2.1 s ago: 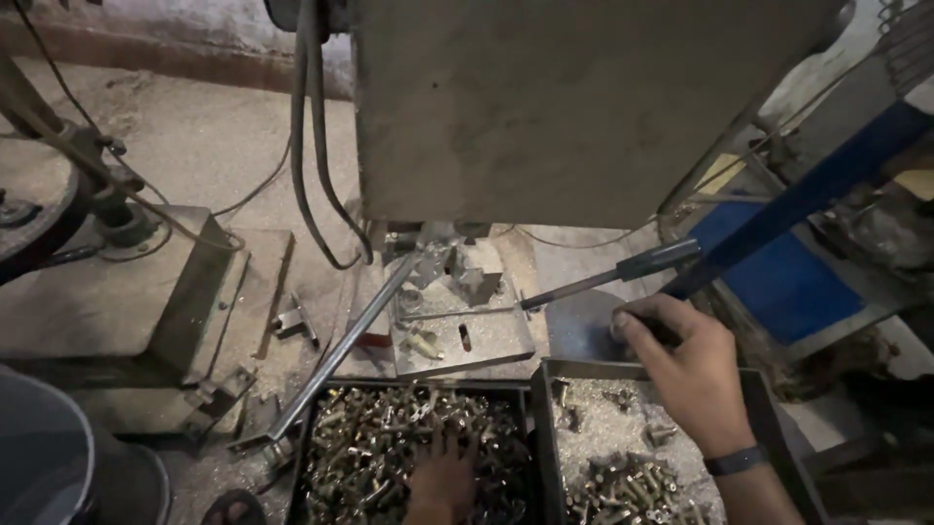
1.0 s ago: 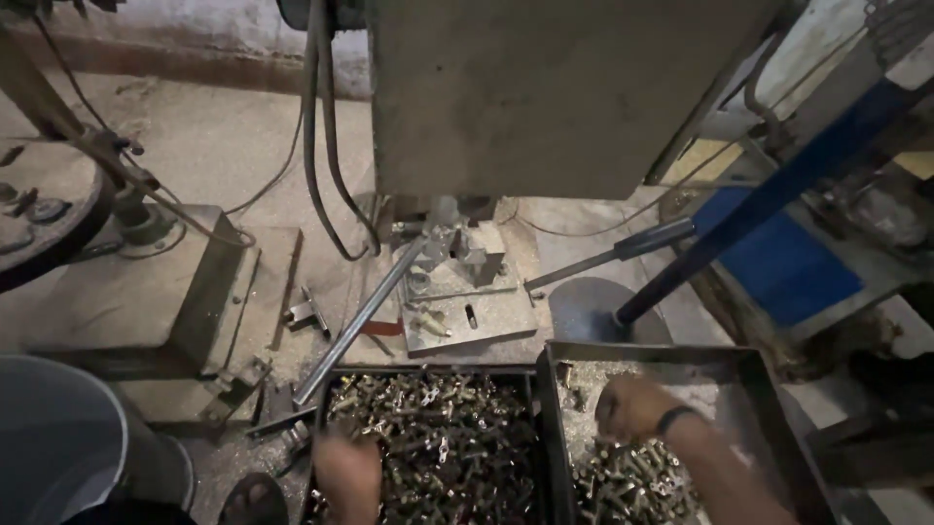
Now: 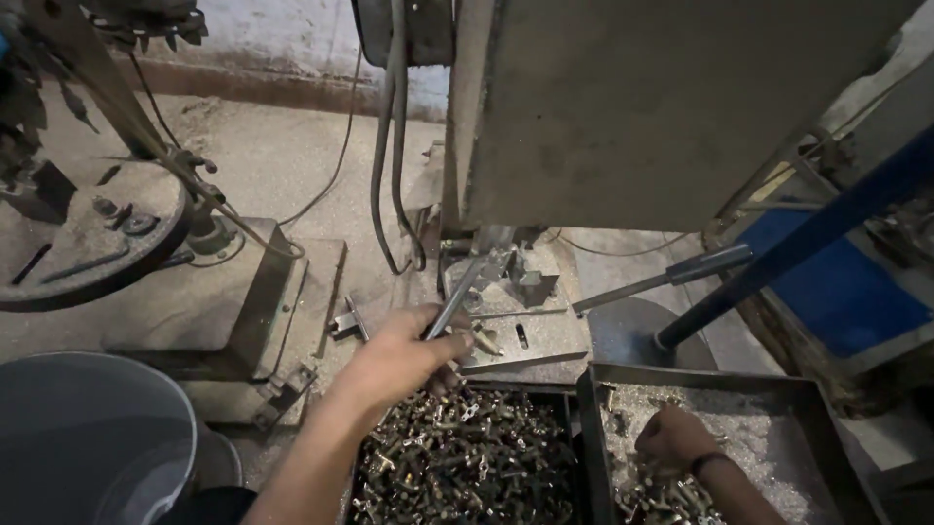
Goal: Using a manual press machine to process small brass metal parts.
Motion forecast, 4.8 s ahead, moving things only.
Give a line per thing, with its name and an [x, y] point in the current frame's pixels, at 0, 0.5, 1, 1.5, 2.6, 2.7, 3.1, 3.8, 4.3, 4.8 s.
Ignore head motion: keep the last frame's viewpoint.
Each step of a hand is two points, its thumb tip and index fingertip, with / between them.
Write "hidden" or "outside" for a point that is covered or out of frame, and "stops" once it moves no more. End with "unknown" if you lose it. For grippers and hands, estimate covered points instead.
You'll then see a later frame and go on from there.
long steel clamp lever: [430, 334] [428, 334] [427, 338] [423, 337] [486, 372] [485, 370] [487, 373] [420, 344] stops
press lever with dark grip: [664, 279] [664, 279] [664, 279] [664, 279] [647, 298] [646, 300] [648, 308] [652, 280] stops
small brass part: hidden hidden [625, 415] [536, 344] [508, 262] stops
left hand: [463, 343]/[466, 333] [458, 342]/[464, 330] [461, 343]/[464, 332] [453, 340]/[457, 329] [501, 344]/[511, 381] [501, 343]/[505, 383] [505, 339]/[511, 382] [444, 351]/[433, 341] [436, 347]/[434, 343] [437, 346]/[425, 333]
right hand: [637, 448]/[645, 448] [638, 464]/[631, 430] [624, 415]/[628, 419] [553, 345]/[554, 363] [683, 282]/[705, 262] [680, 287]/[698, 272] [678, 291]/[689, 280] [604, 431]/[605, 408] [611, 449]/[614, 444] [582, 360]/[581, 337]

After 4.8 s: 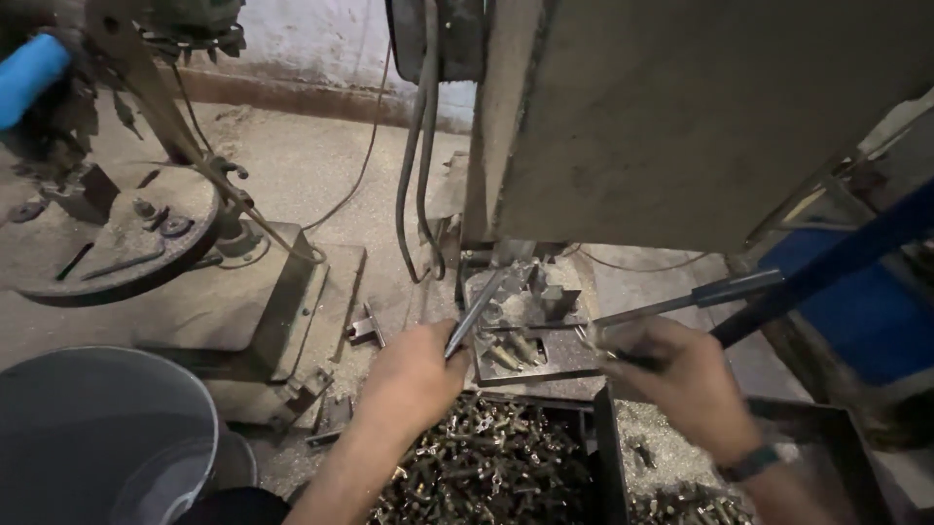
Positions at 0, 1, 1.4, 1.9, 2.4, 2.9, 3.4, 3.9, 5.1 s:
long steel clamp lever: [448, 353] [452, 362] [512, 387] [517, 382] [510, 381] [442, 356] [440, 356] [508, 385] [512, 384]
press lever with dark grip: [689, 300] [689, 300] [689, 300] [681, 330] [682, 321] [681, 300] [681, 300] [681, 300] [686, 325]
small brass part: [591, 340] [534, 283] [542, 277] [542, 277] [542, 277] [542, 277] [542, 277] hidden hidden
small brass part: hidden hidden hidden hidden hidden hidden [626, 365] [529, 278] [526, 326]
left hand: [463, 356]/[451, 342] [474, 368]/[464, 358] [554, 389]/[541, 417] [531, 352]/[532, 398] [535, 361]/[536, 397] [471, 363]/[458, 367] [463, 359]/[453, 360] [535, 419]/[502, 432] [537, 366]/[541, 401]
right hand: [608, 378]/[607, 354] [528, 312]/[544, 287] [672, 264]/[710, 251] [707, 313]/[722, 309] [771, 302]/[754, 310] [636, 462]/[635, 456] [643, 375]/[632, 359] [545, 304]/[547, 289] [771, 304]/[757, 308]

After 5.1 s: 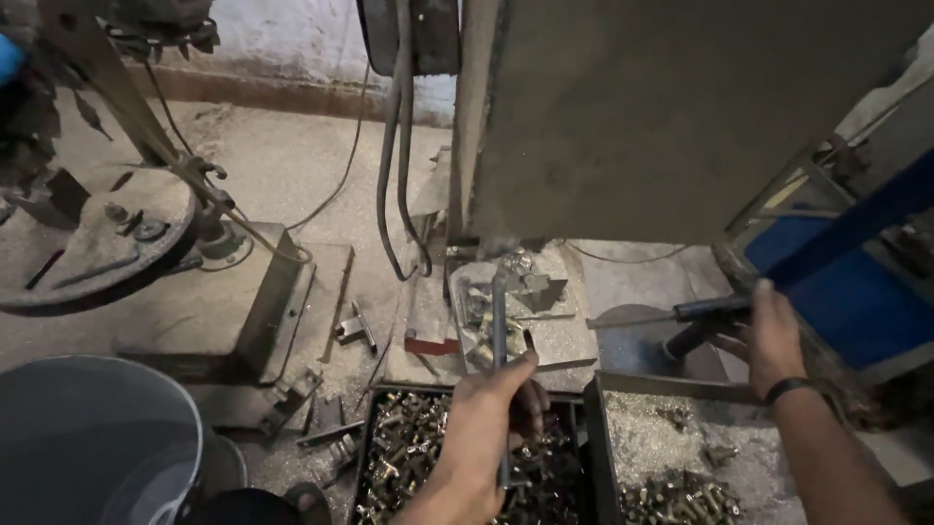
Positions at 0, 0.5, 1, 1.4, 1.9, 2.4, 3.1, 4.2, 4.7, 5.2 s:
long steel clamp lever: [501, 379] [422, 358] [422, 351] [438, 358] [497, 384] [500, 384] [491, 375] [447, 364] [441, 360] [487, 379]
press lever with dark grip: [673, 314] [667, 290] [667, 290] [667, 290] [664, 302] [664, 329] [673, 290] stops
small brass part: hidden hidden [607, 415] [520, 279] [524, 271] [524, 271] [524, 271] hidden hidden hidden
small brass part: hidden hidden hidden hidden hidden hidden hidden [554, 414] [538, 323] [526, 273]
left hand: [525, 360]/[530, 395] [455, 368]/[434, 372] [447, 357]/[429, 356] [461, 367]/[448, 374] [528, 372]/[528, 409] [523, 362]/[531, 397] [518, 377]/[511, 406] [494, 335]/[497, 339] [467, 360]/[457, 352] [503, 383]/[486, 389]
right hand: [758, 289]/[744, 294] [666, 467]/[665, 423] [618, 428]/[611, 416] [526, 308]/[529, 294] [714, 270]/[728, 254] [700, 310]/[705, 304] [661, 466]/[675, 454] [556, 412]/[528, 351] [552, 338]/[547, 319] [525, 297]/[537, 285]

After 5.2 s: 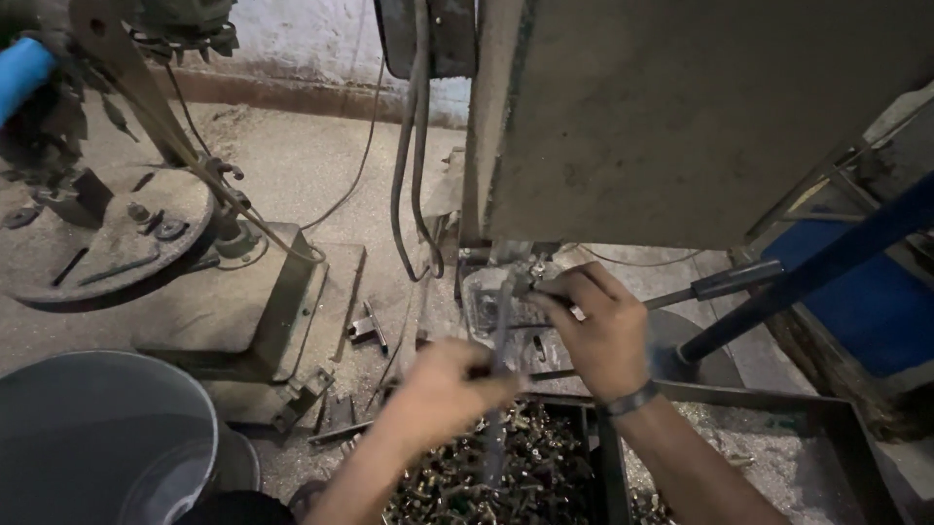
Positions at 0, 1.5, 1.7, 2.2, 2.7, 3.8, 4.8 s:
long steel clamp lever: [498, 379] [502, 379] [455, 358] [443, 349] [449, 356] [513, 386] [444, 352]
press lever with dark grip: [690, 292] [690, 292] [690, 292] [690, 292] [690, 292] [677, 336] [686, 298]
small brass part: hidden hidden hidden [647, 446] [527, 290] [541, 272] [541, 272]
left hand: [514, 383]/[496, 389] [533, 380]/[527, 397] [491, 367]/[467, 368] [466, 355]/[455, 347] [474, 356]/[458, 349] [534, 354]/[534, 397] [468, 354]/[463, 348]
right hand: [538, 299]/[550, 286] [659, 446]/[652, 429] [647, 494]/[653, 478] [648, 460]/[648, 450] [541, 315]/[542, 308] [711, 319]/[713, 319] [647, 481]/[648, 470]

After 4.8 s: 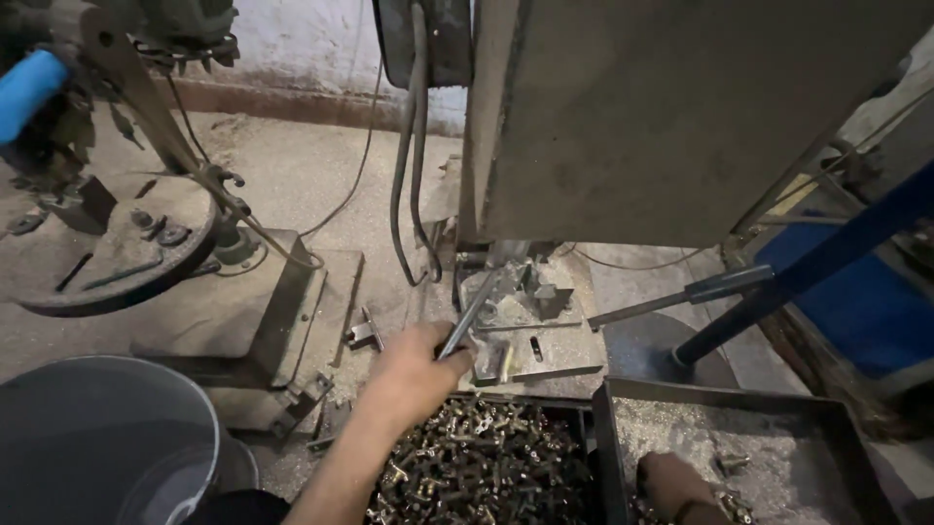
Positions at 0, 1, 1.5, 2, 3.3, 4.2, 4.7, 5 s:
long steel clamp lever: [444, 356] [509, 394] [506, 394] [509, 387] [448, 365] [510, 391] [515, 391] [506, 383]
press lever with dark grip: [682, 296] [682, 296] [672, 335] [681, 324] [679, 302] [676, 321] [678, 336] [677, 312]
small brass part: hidden hidden hidden hidden [549, 342] [535, 278] stops
left hand: [467, 357]/[463, 352] [549, 384]/[550, 411] [525, 360]/[530, 395] [536, 367]/[537, 393] [475, 366]/[463, 359] [530, 365]/[534, 403] [535, 365]/[537, 406] [532, 371]/[535, 398]
right hand: [647, 484]/[648, 473] [680, 261]/[690, 237] [701, 313]/[705, 308] [749, 296]/[747, 296] [571, 355]/[570, 337] [718, 299]/[738, 292] [711, 318]/[722, 316] [746, 328]/[744, 328]

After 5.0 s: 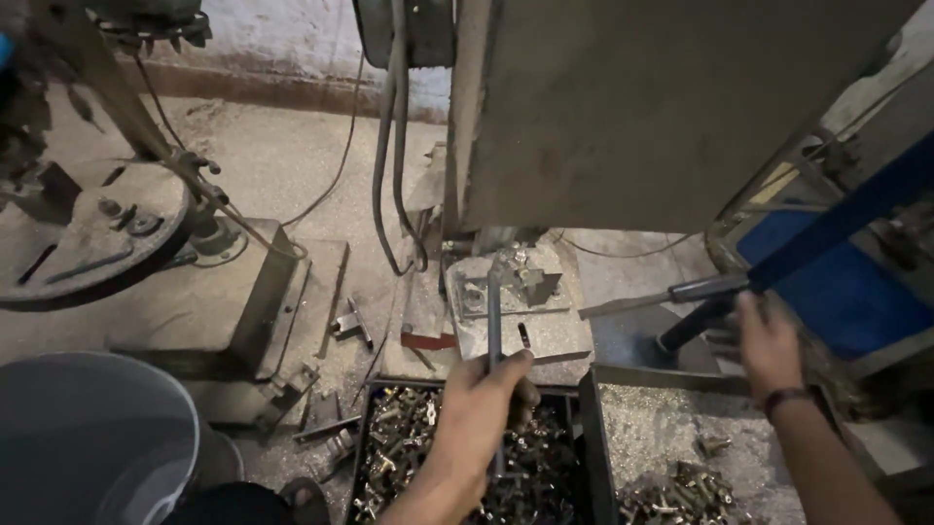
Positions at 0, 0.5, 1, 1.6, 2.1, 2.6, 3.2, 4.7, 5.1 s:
long steel clamp lever: [495, 369] [435, 346] [432, 349] [444, 356] [497, 375] [501, 379] [493, 372] [494, 379] [500, 383]
press lever with dark grip: [665, 296] [670, 281] [670, 281] [670, 281] [662, 298] [662, 323] [669, 280] [662, 296] [660, 322]
small brass part: hidden hidden [636, 431] [520, 272] [522, 267] [522, 267] [522, 267] hidden hidden
left hand: [521, 357]/[524, 384] [460, 350]/[450, 351] [459, 353]/[447, 344] [474, 363]/[460, 373] [523, 360]/[530, 403] [521, 349]/[522, 397] [523, 379]/[510, 395] [522, 360]/[534, 400] [516, 347]/[526, 381]
right hand: [733, 311]/[731, 312] [622, 496]/[626, 490] [636, 434]/[634, 430] [522, 295]/[535, 285] [699, 271]/[724, 259] [690, 306]/[698, 302] [661, 421]/[659, 399] [705, 270]/[733, 260] [695, 299]/[707, 293]

